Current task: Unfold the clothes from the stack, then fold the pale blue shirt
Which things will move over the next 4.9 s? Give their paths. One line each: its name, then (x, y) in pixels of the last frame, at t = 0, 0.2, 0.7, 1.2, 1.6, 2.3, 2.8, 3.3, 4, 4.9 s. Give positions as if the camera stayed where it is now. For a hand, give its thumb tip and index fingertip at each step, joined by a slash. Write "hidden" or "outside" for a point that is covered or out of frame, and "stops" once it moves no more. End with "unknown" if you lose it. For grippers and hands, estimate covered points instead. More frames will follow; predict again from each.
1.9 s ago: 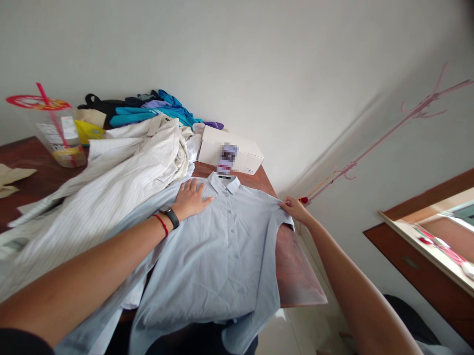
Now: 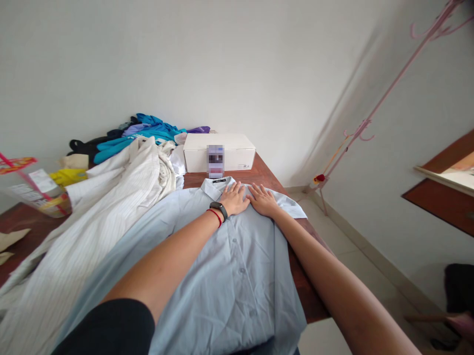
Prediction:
pale blue button-up shirt: (226, 266) (229, 267) (231, 266) (237, 274) (237, 276) (237, 277) (234, 272) (239, 277) (249, 294) (239, 270)
left hand: (248, 198)/(246, 187) (251, 200)/(249, 189) (255, 201)/(249, 188) (255, 201)/(249, 188) (249, 201)/(247, 189) (249, 201)/(247, 189) (249, 202)/(248, 189) (254, 201)/(249, 188) (254, 200)/(249, 187) (291, 215)/(297, 221)
right hand: (247, 195)/(248, 187) (252, 193)/(254, 185) (284, 194)/(279, 192) (299, 274)/(296, 250) (287, 240)/(281, 236) (287, 268)/(289, 264) (302, 266)/(304, 263) (321, 280)/(306, 261) (361, 346)/(347, 342) (340, 310)/(335, 292)

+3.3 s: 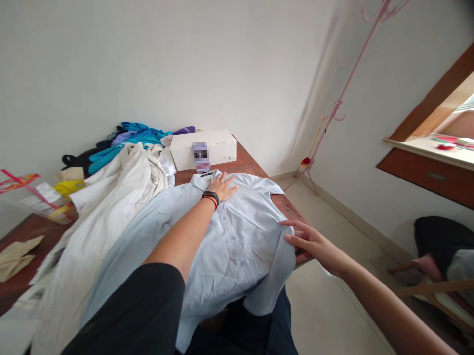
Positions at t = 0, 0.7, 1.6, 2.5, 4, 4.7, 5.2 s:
pale blue button-up shirt: (226, 245) (235, 256) (228, 241) (243, 250) (233, 250) (233, 236) (221, 235)
left hand: (238, 186)/(233, 177) (238, 186)/(234, 176) (268, 193)/(275, 198) (270, 185)/(271, 185) (230, 237)/(228, 212) (208, 226)/(204, 210) (208, 231)/(208, 213)
right hand: (285, 233)/(279, 225) (314, 273)/(309, 275) (302, 253)/(301, 243) (332, 286)/(332, 281) (269, 224)/(267, 209) (269, 190)/(279, 183) unknown

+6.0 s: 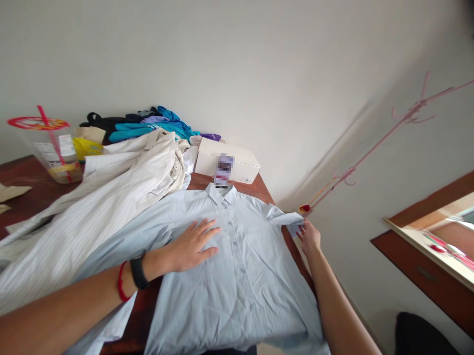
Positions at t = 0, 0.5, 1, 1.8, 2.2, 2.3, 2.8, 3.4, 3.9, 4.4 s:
pale blue button-up shirt: (230, 268) (227, 269) (226, 271) (220, 267) (216, 266) (222, 266) (225, 265) (225, 263) (219, 266) (219, 268)
left hand: (217, 249)/(221, 231) (195, 199)/(203, 201) (213, 218)/(216, 219) (180, 189)/(178, 186) unknown
right hand: (300, 218)/(297, 217) (270, 223)/(268, 232) (268, 224)/(269, 226) (272, 225)/(273, 224) (272, 225)/(273, 225) (272, 225)/(273, 225) (274, 225)/(273, 223) (267, 214)/(263, 210) (246, 210)/(248, 202) (254, 205)/(256, 199)

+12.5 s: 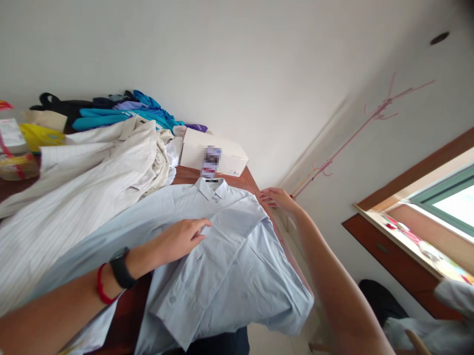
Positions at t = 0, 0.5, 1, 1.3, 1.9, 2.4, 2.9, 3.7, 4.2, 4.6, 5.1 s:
left hand: (205, 235)/(212, 227) (203, 232)/(207, 214) (198, 240)/(208, 227) (199, 240)/(208, 230) (196, 242)/(209, 233) (195, 242)/(208, 235) (196, 242)/(211, 238) (197, 243)/(211, 239) (201, 244)/(211, 238) stops
right hand: (262, 192)/(260, 196) (248, 193)/(250, 196) (264, 199)/(262, 198) (263, 224)/(265, 209) (270, 217)/(264, 214) (276, 216)/(272, 216) (244, 199)/(242, 194) (248, 197)/(250, 192) (254, 196)/(251, 195) stops

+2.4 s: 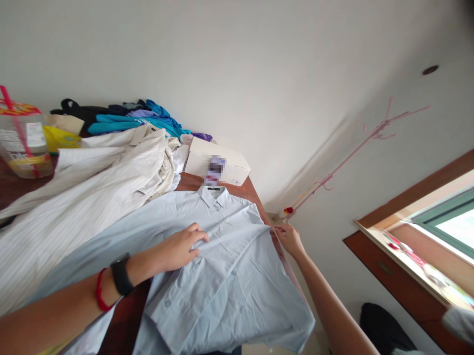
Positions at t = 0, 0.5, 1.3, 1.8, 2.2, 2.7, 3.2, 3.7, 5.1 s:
pale blue button-up shirt: (216, 271) (215, 272) (209, 270) (210, 267) (210, 265) (211, 266) (210, 265) (210, 265) (200, 264)
left hand: (196, 249)/(209, 244) (197, 250)/(212, 246) (197, 251)/(212, 247) (201, 252)/(211, 247) (202, 253)/(211, 246) (203, 253)/(211, 246) (202, 253)/(211, 246) (197, 250)/(211, 247) (192, 285)/(201, 260)
right hand: (277, 228)/(272, 228) (245, 209)/(243, 203) (249, 207)/(251, 202) (255, 207)/(252, 205) (256, 207)/(252, 206) (255, 207)/(252, 207) (255, 207)/(252, 207) (255, 207)/(252, 207) (266, 201)/(258, 205)

